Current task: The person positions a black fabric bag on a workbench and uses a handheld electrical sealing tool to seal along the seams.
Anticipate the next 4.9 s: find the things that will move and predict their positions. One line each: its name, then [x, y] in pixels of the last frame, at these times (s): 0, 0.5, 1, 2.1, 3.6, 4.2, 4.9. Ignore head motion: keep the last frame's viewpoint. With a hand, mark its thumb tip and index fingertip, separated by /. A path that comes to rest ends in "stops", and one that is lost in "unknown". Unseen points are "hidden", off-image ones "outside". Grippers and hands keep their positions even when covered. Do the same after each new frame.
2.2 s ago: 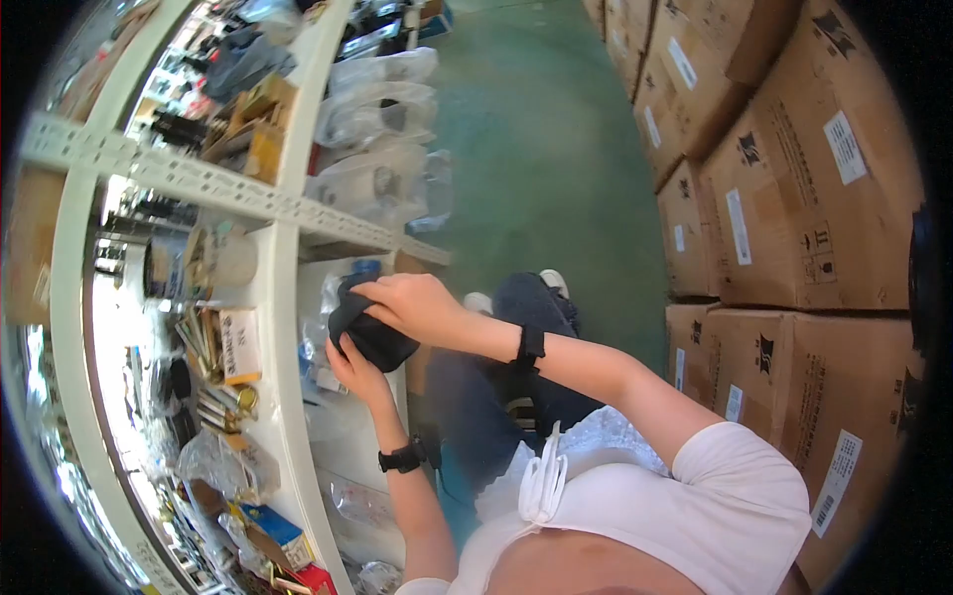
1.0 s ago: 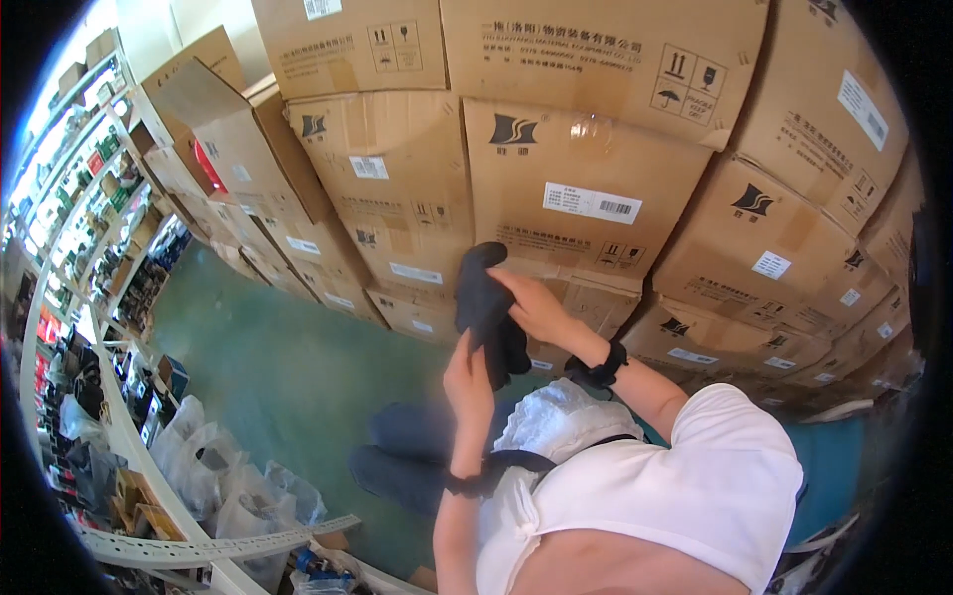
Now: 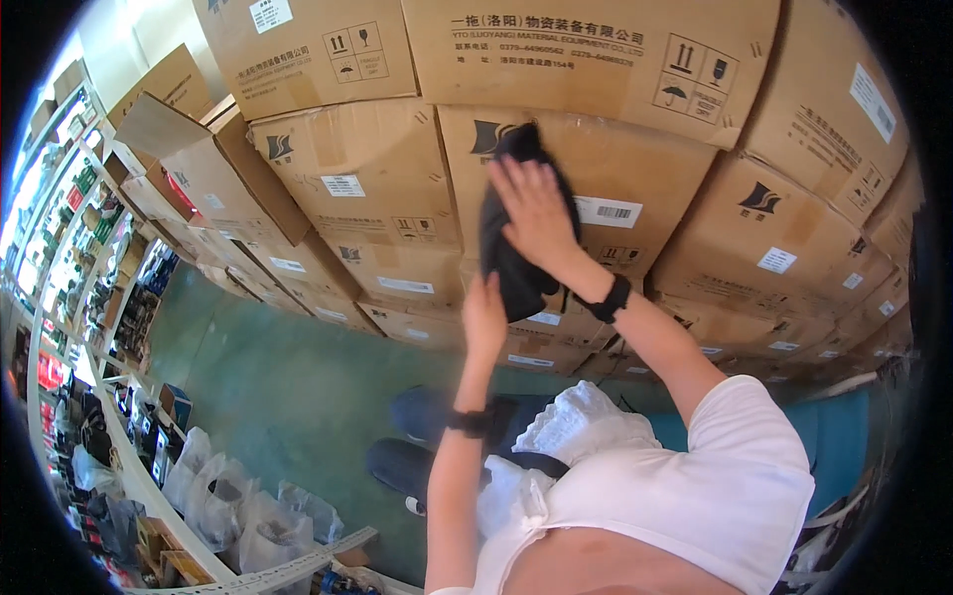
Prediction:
black fabric cloth: [521, 231] [503, 245] [497, 205] [539, 279] [418, 330] [358, 427] [463, 450]
left hand: [493, 278]/[490, 276] [497, 299]/[488, 291] [493, 268]/[487, 256] [515, 321]/[511, 317] [414, 352]/[407, 322] [349, 441]/[341, 413] [441, 456]/[445, 455]
right hand: [506, 228]/[495, 167] [506, 256]/[480, 204] [492, 202]/[465, 142] [529, 291]/[514, 240] [435, 367]/[426, 314] [416, 448]/[382, 434] [481, 470]/[484, 458]

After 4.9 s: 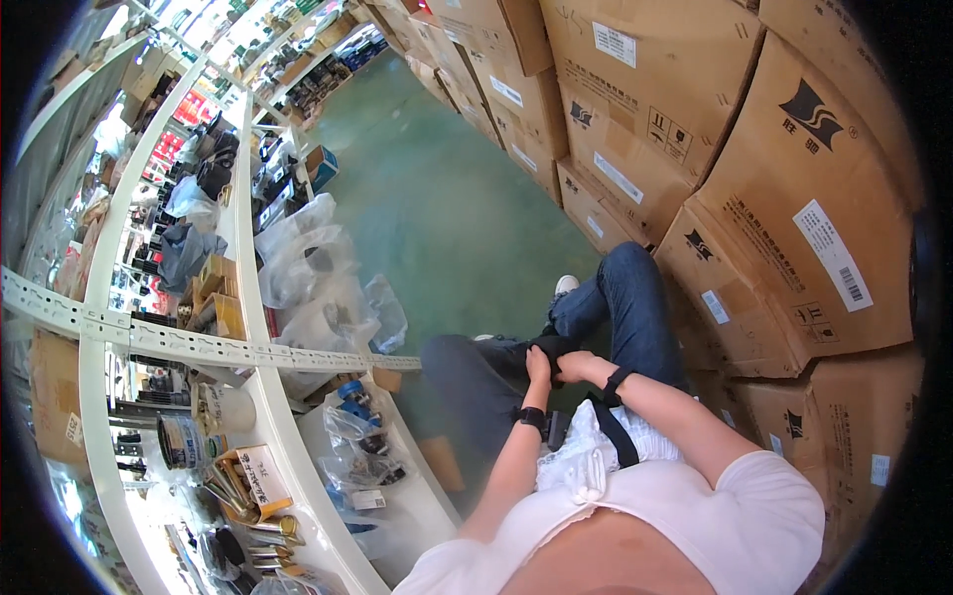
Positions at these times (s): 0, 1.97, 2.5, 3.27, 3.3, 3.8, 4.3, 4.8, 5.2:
black fabric cloth: [554, 354] [547, 363] [533, 357] [563, 377] [561, 377] [569, 375] stops
left hand: [533, 344]/[536, 346] [533, 345]/[533, 353] [516, 331]/[516, 335] [551, 369]/[541, 372] [549, 367]/[539, 372] [550, 384]/[542, 384] [551, 382]/[542, 385] [561, 398]/[553, 398] [560, 397]/[551, 397]
right hand: [553, 384]/[564, 376] [558, 383]/[564, 369] [543, 370]/[552, 358] [587, 382]/[591, 375] [586, 383]/[589, 376] [590, 381]/[588, 374] [590, 374]/[589, 368] [589, 378]/[586, 369] [586, 368]/[582, 359]

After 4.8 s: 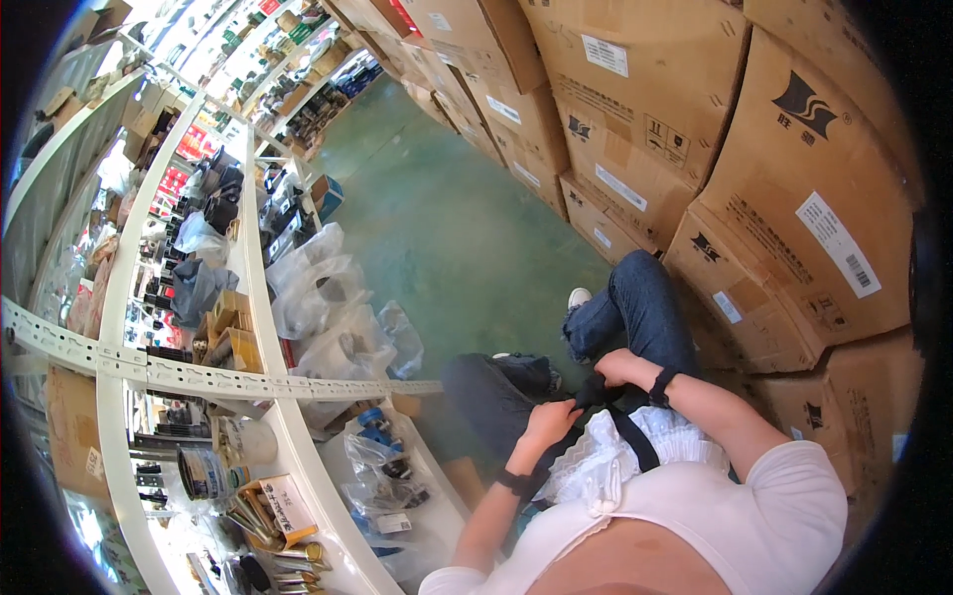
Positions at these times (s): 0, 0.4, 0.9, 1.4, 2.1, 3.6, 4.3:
black fabric cloth: [590, 391] [587, 386] [577, 382] [574, 387] [572, 381] [572, 338] [563, 343]
left hand: [581, 412]/[572, 412] [579, 411]/[570, 411] [570, 403]/[566, 400] [545, 406]/[547, 394] [544, 411]/[546, 396] [528, 371]/[530, 353] [517, 373]/[477, 351]
right hand: [607, 389]/[603, 380] [602, 379]/[598, 371] [595, 381]/[593, 373] [605, 395]/[605, 383] [592, 374]/[591, 362] [609, 346]/[609, 332] [590, 356]/[586, 341]

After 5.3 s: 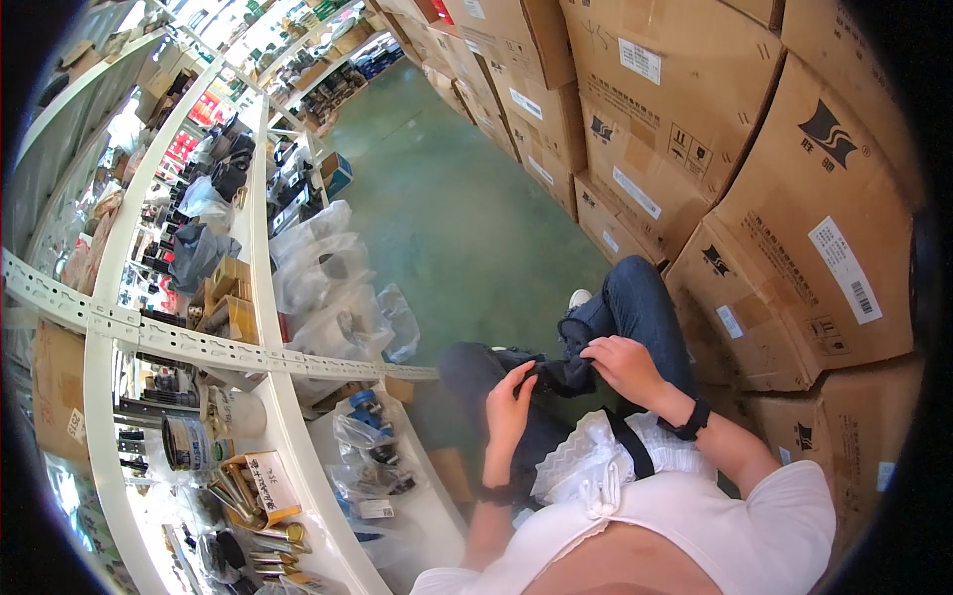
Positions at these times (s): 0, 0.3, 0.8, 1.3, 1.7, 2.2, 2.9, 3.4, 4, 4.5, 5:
black fabric cloth: [566, 372] [566, 381] [549, 369] [545, 365] [549, 364] [555, 341] [556, 347] [573, 348] [542, 327] [570, 343] [562, 323]
left hand: [534, 379]/[532, 365] [547, 385]/[548, 372] [521, 377]/[517, 365] [514, 378]/[510, 368] [517, 375]/[513, 365] [521, 380]/[518, 371] [523, 369]/[522, 358] [555, 377]/[559, 367] [512, 347]/[513, 335] [534, 373]/[534, 361] [525, 356]/[522, 342]
right hand: [595, 366]/[588, 358] [591, 377]/[586, 374] [585, 375]/[585, 365] [585, 376]/[582, 366] [590, 367]/[586, 357] [580, 358]/[571, 326] [582, 367]/[578, 332] [594, 364]/[590, 346] [565, 367]/[560, 322] [584, 375]/[582, 323] [597, 355]/[594, 307]

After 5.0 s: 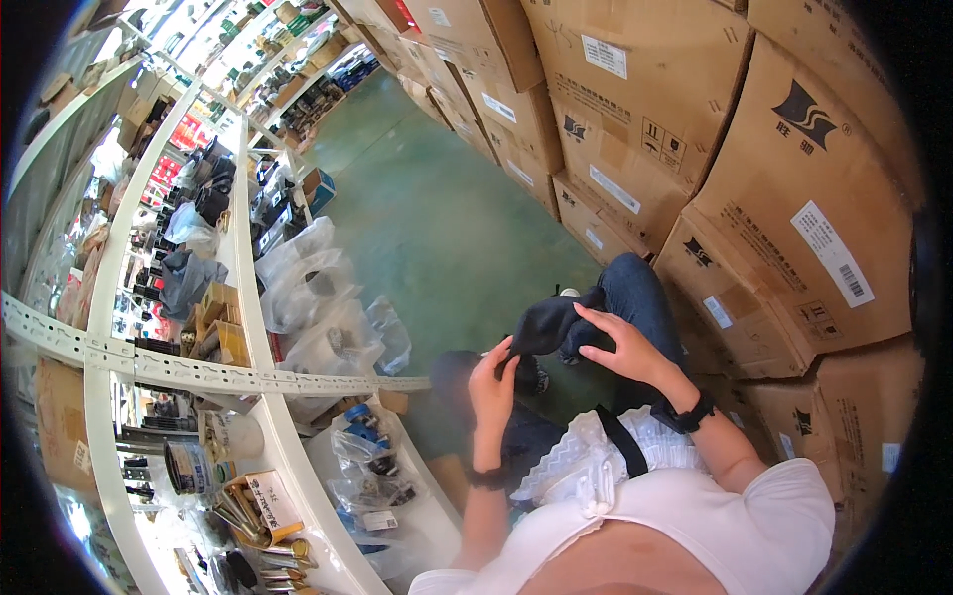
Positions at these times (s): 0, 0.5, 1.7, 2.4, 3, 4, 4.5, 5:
black fabric cloth: [548, 326] [554, 346] [532, 344] [543, 345] [546, 335] [559, 352] [534, 327] [523, 333]
left hand: [515, 361]/[511, 347] [525, 375]/[519, 361] [503, 373]/[506, 357] [521, 337]/[532, 317] [520, 379]/[519, 368] [537, 375]/[542, 363] [475, 340]/[475, 327] [480, 342]/[481, 330]
right hand: [584, 356]/[579, 308] [574, 340]/[561, 309] [573, 370]/[557, 350] [571, 381]/[562, 359] [571, 338]/[560, 313] [589, 344]/[578, 327] [602, 338]/[590, 308] [584, 355]/[572, 328]

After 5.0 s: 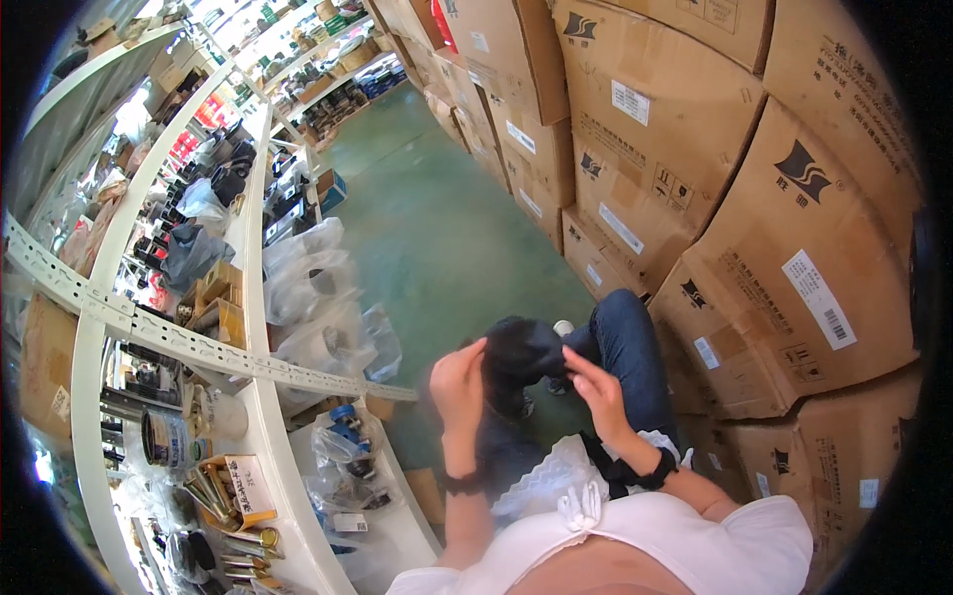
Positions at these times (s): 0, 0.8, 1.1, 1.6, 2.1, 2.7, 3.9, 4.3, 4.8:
black fabric cloth: [521, 354] [534, 373] [535, 362] [521, 362] [538, 366] [536, 371] [498, 301] [438, 221] [358, 166]
left hand: [478, 358]/[481, 346] [503, 391]/[510, 380] [489, 393]/[490, 381] [464, 384]/[461, 371] [491, 386]/[490, 376] [501, 392]/[501, 380] [491, 326]/[493, 315] [419, 238]/[421, 219] [344, 185]/[345, 169]
right hand: [577, 381]/[568, 355] [564, 382]/[550, 359] [591, 382]/[578, 353] [577, 387]/[565, 351] [573, 401]/[562, 366] [564, 408]/[554, 368] [552, 319]/[532, 292] [491, 261]/[451, 206] [405, 186]/[365, 120]

